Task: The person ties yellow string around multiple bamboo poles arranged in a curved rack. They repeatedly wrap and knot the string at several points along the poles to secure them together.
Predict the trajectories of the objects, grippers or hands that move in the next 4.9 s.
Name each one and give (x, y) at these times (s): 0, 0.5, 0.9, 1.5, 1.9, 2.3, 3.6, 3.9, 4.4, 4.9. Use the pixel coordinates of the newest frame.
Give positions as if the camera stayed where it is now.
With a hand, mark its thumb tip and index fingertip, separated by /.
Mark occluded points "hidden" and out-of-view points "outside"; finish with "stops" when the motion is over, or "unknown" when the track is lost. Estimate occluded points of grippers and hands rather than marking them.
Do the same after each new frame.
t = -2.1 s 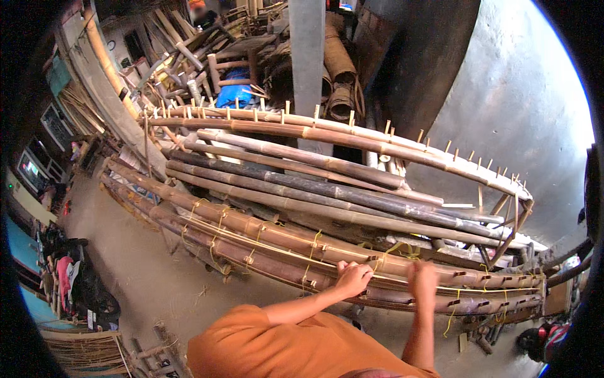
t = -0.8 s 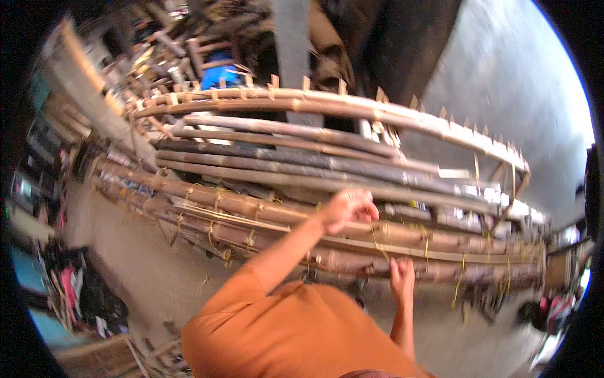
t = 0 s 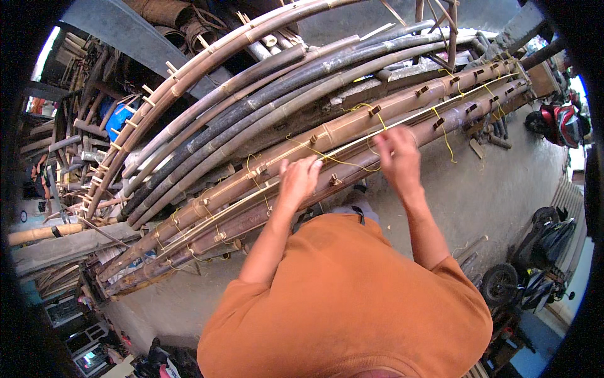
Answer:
yellow string: (342, 162) (326, 151) (331, 148) (319, 154) (346, 152) (314, 150) (320, 157) (325, 160) (333, 146) (319, 151)
left hand: (318, 162)/(314, 159) (323, 149)/(327, 148) (328, 169)/(329, 154) (256, 121)/(262, 128) (336, 153)/(337, 162) (293, 110)/(304, 124) (311, 152)/(314, 157) (320, 143)/(321, 152) (320, 146)/(325, 156) (321, 161)/(320, 155)
right hand: (376, 142)/(381, 139) (338, 155)/(336, 153) (337, 146)/(341, 146) (350, 165)/(358, 171) (358, 145)/(358, 144) (329, 154)/(324, 146) (326, 162)/(329, 156) (327, 160)/(332, 156) (343, 132)/(338, 131) (325, 157)/(328, 155)

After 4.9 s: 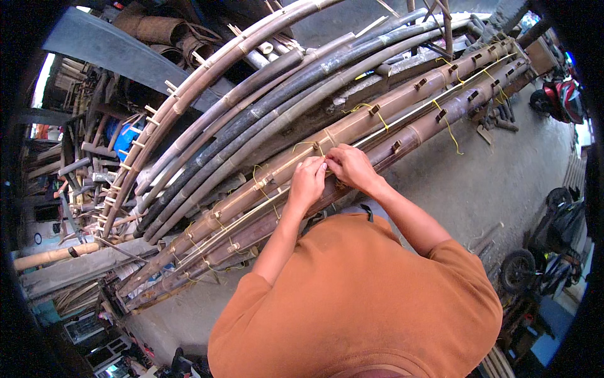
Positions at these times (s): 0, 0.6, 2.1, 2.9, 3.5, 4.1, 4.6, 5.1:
yellow string: (323, 156) (322, 164) (326, 148) (283, 205) (254, 207) (279, 197) (275, 197) (273, 197)
left hand: (325, 166)/(324, 160) (315, 159)/(317, 163) (322, 174)/(317, 168) (279, 199)/(271, 191) (276, 196)/(275, 191) (262, 152)/(264, 151) (258, 211)/(257, 199) (258, 201)/(257, 201)
right hand: (329, 162)/(331, 159) (331, 164)/(332, 161) (295, 124)/(299, 124) (304, 214)/(295, 216) (234, 188)/(251, 177) (308, 228)/(317, 227) (273, 221)/(269, 215) (271, 210)/(273, 206)

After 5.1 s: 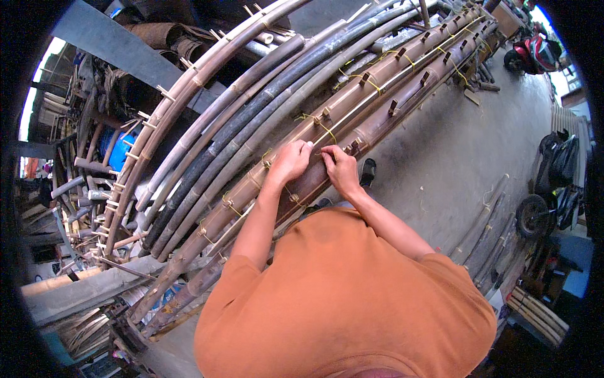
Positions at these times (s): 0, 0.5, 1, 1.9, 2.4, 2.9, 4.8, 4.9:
yellow string: (326, 139) (324, 136) (317, 131) (334, 135) (319, 113) (308, 139) (327, 129) (327, 126)
left hand: (310, 145)/(305, 150) (311, 147)/(311, 152) (294, 116)/(299, 123) (329, 144)/(324, 140) (331, 140)/(321, 142) (327, 135)/(327, 139) (327, 135)/(327, 134) (334, 144)/(330, 140)
right hand: (325, 153)/(326, 149) (324, 153)/(327, 153) (326, 156)/(322, 150) (367, 135)/(370, 126) (309, 86)/(329, 103) (314, 121)/(303, 118) (335, 131)/(334, 125) (335, 129)/(336, 128)

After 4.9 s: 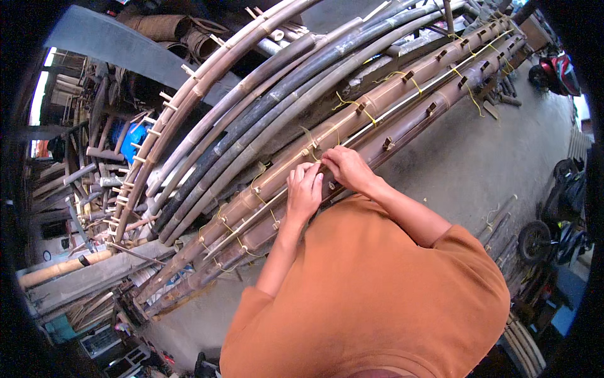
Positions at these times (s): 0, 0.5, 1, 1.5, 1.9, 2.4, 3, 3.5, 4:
yellow string: (317, 157) (319, 161) (314, 165) (318, 161) (311, 159) (295, 138) (299, 162) (303, 162) (314, 175)
left hand: (322, 176)/(319, 170) (307, 166)/(308, 169) (301, 167)/(304, 166) (297, 167)/(300, 166) (290, 163)/(294, 160) (291, 149)/(300, 147) (279, 149)/(287, 144) (283, 145)/(291, 138) (321, 166)/(321, 166)
right hand: (324, 162)/(326, 159) (332, 161)/(335, 159) (322, 165)/(326, 162) (340, 142)/(346, 143) (335, 145)/(339, 142) (316, 166)/(315, 154) (323, 170)/(321, 159) (322, 160)/(322, 158) (324, 176)/(319, 166)

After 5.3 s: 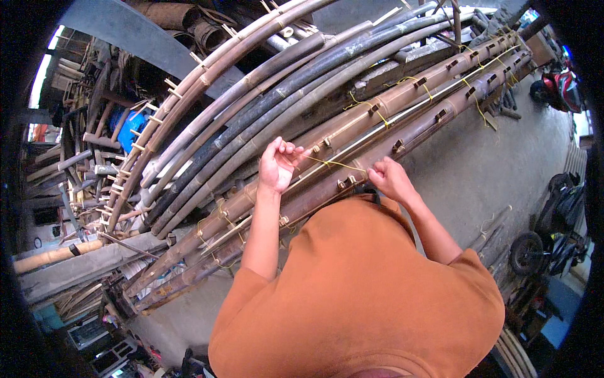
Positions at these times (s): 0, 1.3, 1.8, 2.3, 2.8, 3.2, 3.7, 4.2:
yellow string: (327, 163) (335, 165) (334, 155) (325, 158) (321, 161) (325, 163) (339, 146) (326, 160)
left hand: (277, 138)/(280, 151) (298, 143)/(307, 132) (317, 157)/(310, 142) (321, 168)/(323, 148) (320, 165)/(323, 156) (267, 147)/(268, 160) (333, 159)/(334, 167) (303, 137)/(311, 142)
right hand: (370, 170)/(376, 174) (333, 164)/(328, 156) (333, 170)/(332, 163) (326, 149)/(330, 156) (325, 164)/(336, 171) (372, 162)/(384, 172) (370, 123)/(363, 122) (344, 140)/(338, 139)

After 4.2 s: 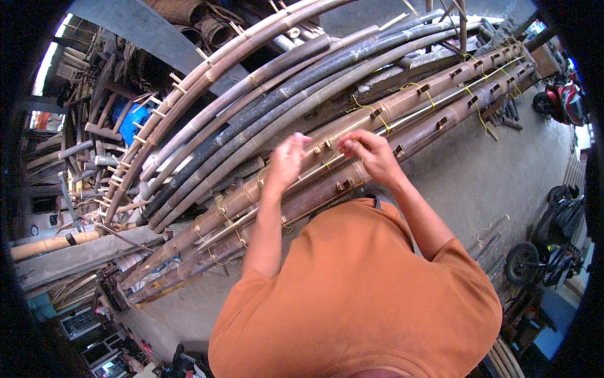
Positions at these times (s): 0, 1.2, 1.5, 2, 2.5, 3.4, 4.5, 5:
yellow string: (327, 161) (320, 161) (318, 165) (321, 158) (326, 153) (319, 162) (333, 182) (338, 179)
left hand: (306, 137)/(313, 142) (321, 167)/(320, 165) (315, 167)/(316, 169) (317, 155)/(317, 169) (325, 164)/(324, 165) (312, 163)/(314, 165) (315, 181)/(312, 175) (322, 174)/(318, 170)
right hand: (346, 142)/(341, 141) (329, 164)/(329, 160) (328, 167)/(329, 164) (328, 164)/(331, 161) (330, 156)/(331, 154) (330, 168)/(330, 165) (340, 217)/(346, 214) (347, 203)/(355, 203)

